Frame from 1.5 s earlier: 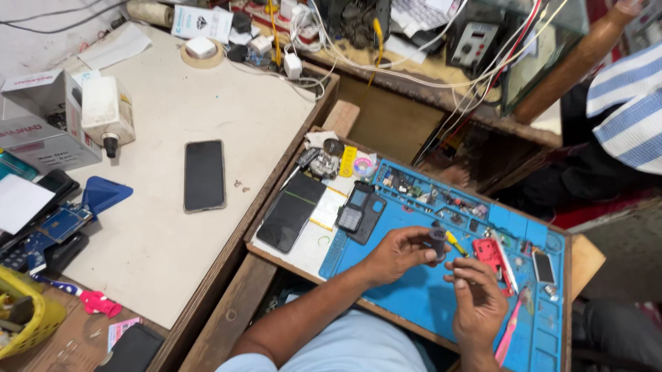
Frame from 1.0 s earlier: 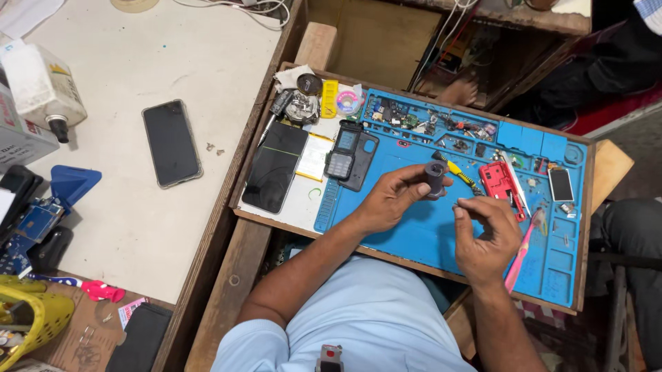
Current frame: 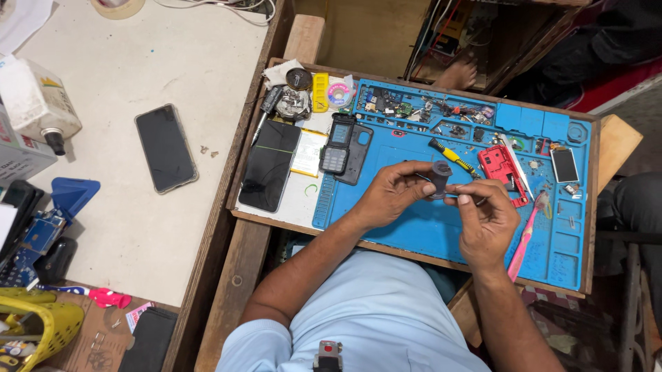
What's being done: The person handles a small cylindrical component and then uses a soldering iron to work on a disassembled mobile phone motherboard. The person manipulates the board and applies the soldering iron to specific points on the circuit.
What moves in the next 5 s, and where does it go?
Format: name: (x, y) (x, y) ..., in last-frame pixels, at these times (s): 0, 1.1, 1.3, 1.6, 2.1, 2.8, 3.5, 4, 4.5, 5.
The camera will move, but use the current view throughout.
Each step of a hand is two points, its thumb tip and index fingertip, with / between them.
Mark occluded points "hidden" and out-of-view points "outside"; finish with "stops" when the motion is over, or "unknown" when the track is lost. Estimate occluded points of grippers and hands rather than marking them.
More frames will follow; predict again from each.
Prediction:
dark solder wire spool: (439, 179) (436, 180) (427, 168) (422, 164) (434, 180) (415, 196) (406, 194) (402, 197) (407, 208) (413, 200)
small metal blade: (447, 195) (442, 201) (452, 191) (449, 199) (443, 211) stops
left hand: (430, 189)/(441, 170) (432, 192)/(436, 171) (427, 181)/(425, 159) (422, 175)/(418, 154) (434, 195)/(426, 177) (416, 211)/(429, 181) (413, 212)/(413, 189) (407, 223)/(407, 198) (407, 231)/(412, 208) (408, 213)/(419, 200)
right hand: (462, 194)/(459, 189) (450, 203)/(447, 198) (460, 196)/(459, 186) (437, 206)/(442, 193) (435, 201)/(443, 194) (431, 202)/(435, 196) (431, 212)/(428, 203) (421, 222)/(422, 213) (436, 214)/(434, 212) (455, 217)/(449, 217)

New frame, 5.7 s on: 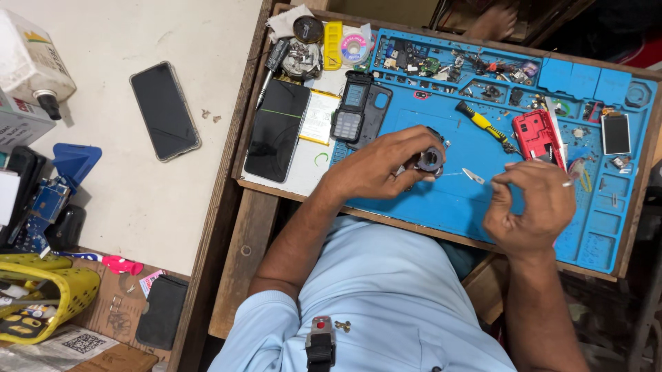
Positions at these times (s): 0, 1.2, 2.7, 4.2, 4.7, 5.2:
dark solder wire spool: (427, 161) (384, 103) (422, 34) (351, 21) (345, 6) (375, 2)
left hand: (423, 177)/(442, 157) (376, 111)/(391, 93) (366, 53)/(375, 46) (354, 34)/(347, 12) (354, 16)/outside (390, 33)/(379, 8)
right hand: (490, 171)/(498, 174) (506, 171)/(514, 171) (435, 47)/(431, 35) unknown

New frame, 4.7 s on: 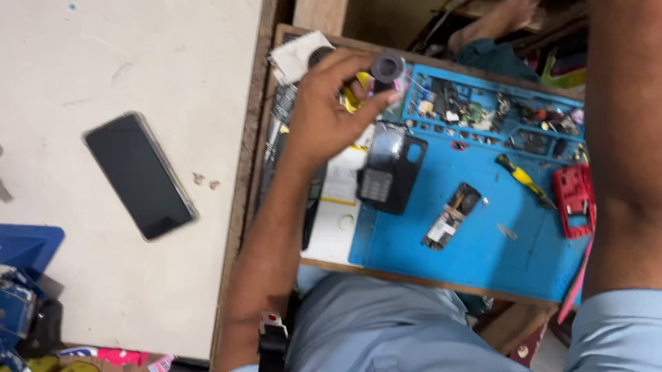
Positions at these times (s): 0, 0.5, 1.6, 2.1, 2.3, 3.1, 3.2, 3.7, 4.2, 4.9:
dark solder wire spool: (385, 72) (470, 187) (620, 289) outside outside (659, 324) (661, 324) (649, 313) (654, 322) (389, 356)
yellow soldering iron: hidden hidden (624, 257) (598, 265) (599, 263) (596, 260) (597, 261) (592, 257) (595, 227) (566, 244)
left hand: (397, 86)/(385, 50) (456, 135)/(442, 96) (547, 184)/(537, 148) (556, 199)/(556, 160) (555, 198)/(559, 160) (553, 196)/(560, 155) (554, 196)/(559, 155) (549, 191)/(554, 151) (557, 197)/(550, 158) (404, 220)/(387, 178)

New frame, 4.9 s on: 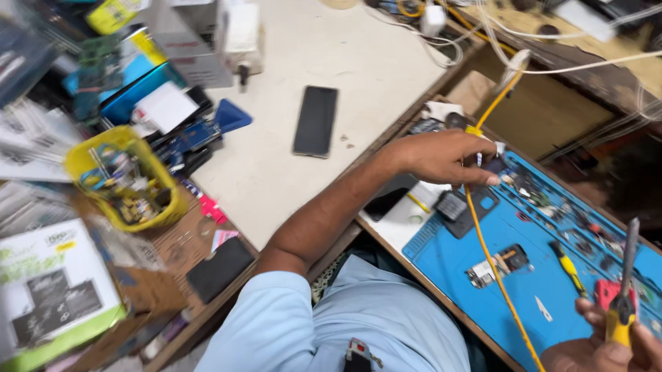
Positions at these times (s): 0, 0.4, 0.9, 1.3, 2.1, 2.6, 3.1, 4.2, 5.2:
dark solder wire spool: (490, 162) (359, 118) (317, 124) (286, 129) stops
yellow soldering iron: (621, 315) (606, 326) outside (604, 368) (558, 346) (574, 352) (641, 352) (546, 359) (517, 339)
phone motherboard: (496, 266) (496, 266) (496, 266) (496, 266) (490, 269) (485, 271) (473, 288) (497, 232) (491, 250)
left hand: (498, 182)/(492, 168) (370, 138)/(361, 123) unknown
right hand: (615, 338)/(625, 324) (558, 319)/(586, 310) outside outside/(613, 371) (549, 350)/(572, 336) (574, 369)/(585, 351) outside/(650, 359) (529, 363)/(544, 345) (509, 350)/(514, 331)

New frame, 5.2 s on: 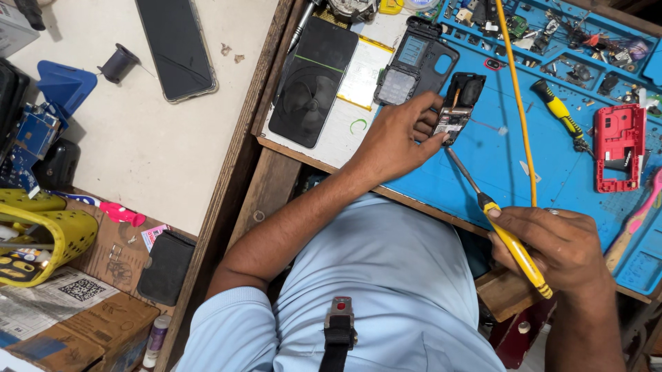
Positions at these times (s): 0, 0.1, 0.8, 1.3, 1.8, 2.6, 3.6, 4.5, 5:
yellow soldering iron: (499, 221) (500, 221) (506, 217) (509, 215) (512, 214) (509, 214) (513, 214) stops
right hand: (491, 234)/(494, 215) (491, 233)/(495, 214) (498, 229)/(503, 211) (499, 229)/(504, 209) (503, 227)/(506, 198) (503, 230)/(506, 202) (506, 229)/(508, 202) (506, 225)/(506, 199) (509, 225)/(507, 196)

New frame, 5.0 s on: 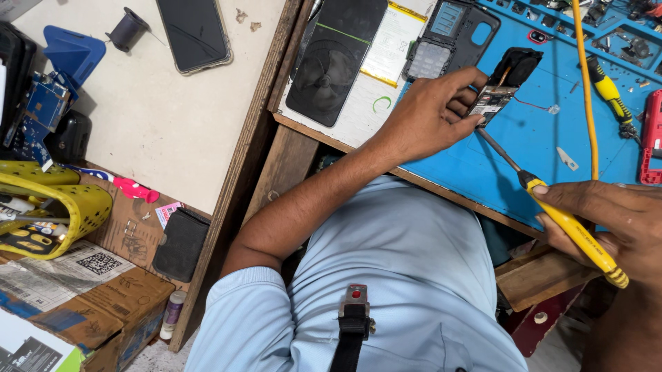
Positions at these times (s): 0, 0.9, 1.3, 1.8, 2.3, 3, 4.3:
yellow soldering iron: (548, 202) (558, 213) (552, 207) (552, 204) (551, 201) (548, 202) (579, 217)
phone motherboard: (504, 86) (502, 87) (501, 88) (503, 88) (503, 87) (503, 87) (491, 82)
right hand: (538, 216)/(540, 186) (546, 226)/(551, 200) (541, 219)/(545, 192) (541, 217)/(544, 189) (542, 219)/(541, 189) (538, 220)/(537, 189) (572, 223)/(587, 199)

